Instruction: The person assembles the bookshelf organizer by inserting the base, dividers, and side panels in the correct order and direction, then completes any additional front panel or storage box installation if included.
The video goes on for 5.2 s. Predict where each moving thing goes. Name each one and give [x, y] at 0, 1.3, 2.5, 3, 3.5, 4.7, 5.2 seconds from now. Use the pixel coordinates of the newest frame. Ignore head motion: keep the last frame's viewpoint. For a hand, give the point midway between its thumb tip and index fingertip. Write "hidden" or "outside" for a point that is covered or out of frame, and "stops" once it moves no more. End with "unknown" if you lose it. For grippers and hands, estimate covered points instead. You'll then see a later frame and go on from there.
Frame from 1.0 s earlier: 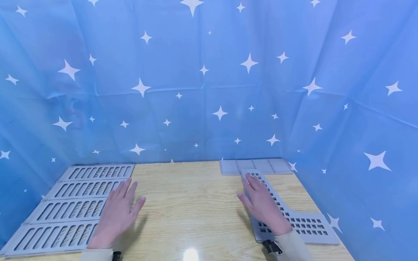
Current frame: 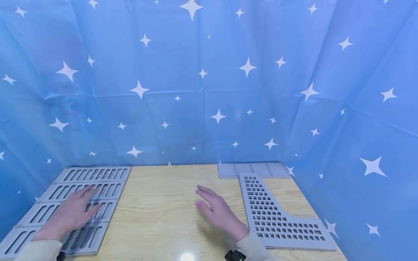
gray slotted base panel: [75, 205] [88, 202] [159, 205] [160, 207] [160, 208] [169, 220] [171, 220]
gray L-shaped perforated divider: [269, 217] [269, 217] [269, 217] [269, 217] [269, 216] [235, 169] [224, 165]
left hand: [102, 197] [104, 196] [171, 199] [170, 199] [149, 195] [157, 206] [159, 206]
right hand: [201, 196] [197, 200] [229, 188] [257, 192] [280, 213] [247, 172] [235, 165]

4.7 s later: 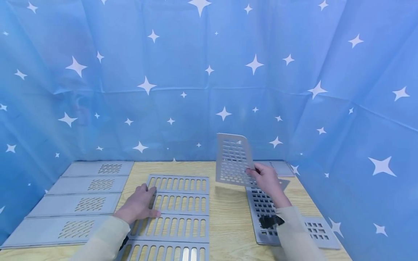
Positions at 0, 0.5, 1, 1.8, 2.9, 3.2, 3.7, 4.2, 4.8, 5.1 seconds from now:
gray slotted base panel: [175, 215] [177, 216] [178, 216] [180, 215] [198, 211] [204, 209] [195, 214] [192, 209] [189, 202] [189, 203]
gray L-shaped perforated divider: [240, 167] [229, 163] [230, 162] [226, 161] [203, 150] [197, 146] [183, 158] [178, 150] stops
left hand: [163, 201] [164, 202] [164, 202] [166, 200] [175, 176] [178, 178] [178, 201] [172, 198] [168, 192] [168, 193]
right hand: [252, 170] [240, 163] [241, 161] [236, 161] [213, 153] [208, 151] [196, 161] [212, 155] [273, 192] [280, 206]

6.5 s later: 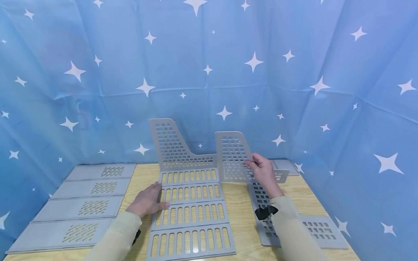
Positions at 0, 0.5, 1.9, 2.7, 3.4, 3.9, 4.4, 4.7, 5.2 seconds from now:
gray slotted base panel: [191, 203] [190, 204] [192, 204] [198, 204] [199, 204] [193, 205] [194, 205] [193, 204] [191, 197]
gray L-shaped perforated divider: [240, 165] [239, 164] [228, 164] [200, 165] [186, 165] [180, 168] [176, 160] stops
left hand: [170, 195] [170, 195] [164, 189] [171, 190] [172, 191] [172, 191] [176, 203] [176, 202] [173, 197]
right hand: [251, 160] [248, 161] [237, 162] [209, 164] [196, 163] [190, 165] [226, 162] [261, 176] [283, 202]

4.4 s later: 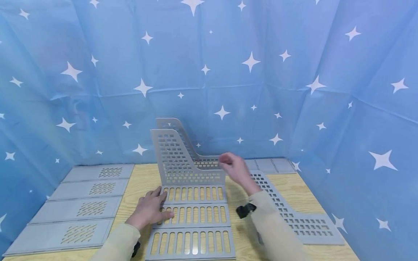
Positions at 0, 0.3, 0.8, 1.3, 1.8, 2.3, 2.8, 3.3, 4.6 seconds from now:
gray slotted base panel: [193, 204] [192, 203] [190, 196] stops
gray L-shaped perforated divider: [281, 214] [281, 214] [281, 214] [270, 212] [263, 192] [244, 174] [241, 175] [231, 175] [193, 179]
left hand: [175, 202] [174, 202] [172, 197] [166, 203] [167, 203] [167, 203] [166, 203] [167, 202] [155, 203]
right hand: [224, 162] [258, 175] [281, 200] [287, 205] [280, 188] [261, 172] [255, 174] [245, 173] [231, 186]

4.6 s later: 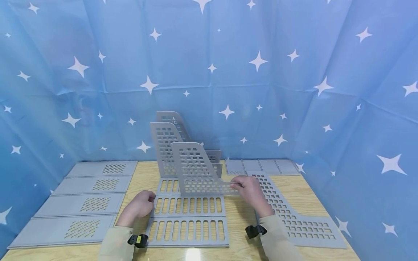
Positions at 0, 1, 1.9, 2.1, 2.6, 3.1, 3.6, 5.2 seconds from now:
gray L-shaped perforated divider: [199, 178] [198, 175] [176, 177] [177, 175] [181, 173] stops
gray L-shaped perforated divider: [283, 215] [283, 215] [283, 215] [283, 215] [283, 215] [278, 216] [268, 193] [224, 194]
right hand: [236, 186] [251, 188] [229, 190] [228, 187] [274, 195] [287, 205] [272, 184] [276, 207]

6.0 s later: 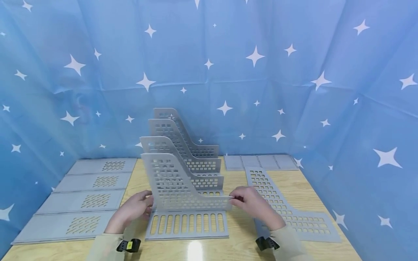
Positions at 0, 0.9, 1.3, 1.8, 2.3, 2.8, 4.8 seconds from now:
gray L-shaped perforated divider: [280, 207] [280, 207] [278, 215] [270, 201] [262, 210] [266, 229] [185, 227]
left hand: [159, 194] [158, 206] [160, 206] [160, 205] [160, 205] [156, 216] [157, 216]
right hand: [234, 202] [276, 201] [284, 206] [267, 194] [263, 205] [260, 225] [241, 233]

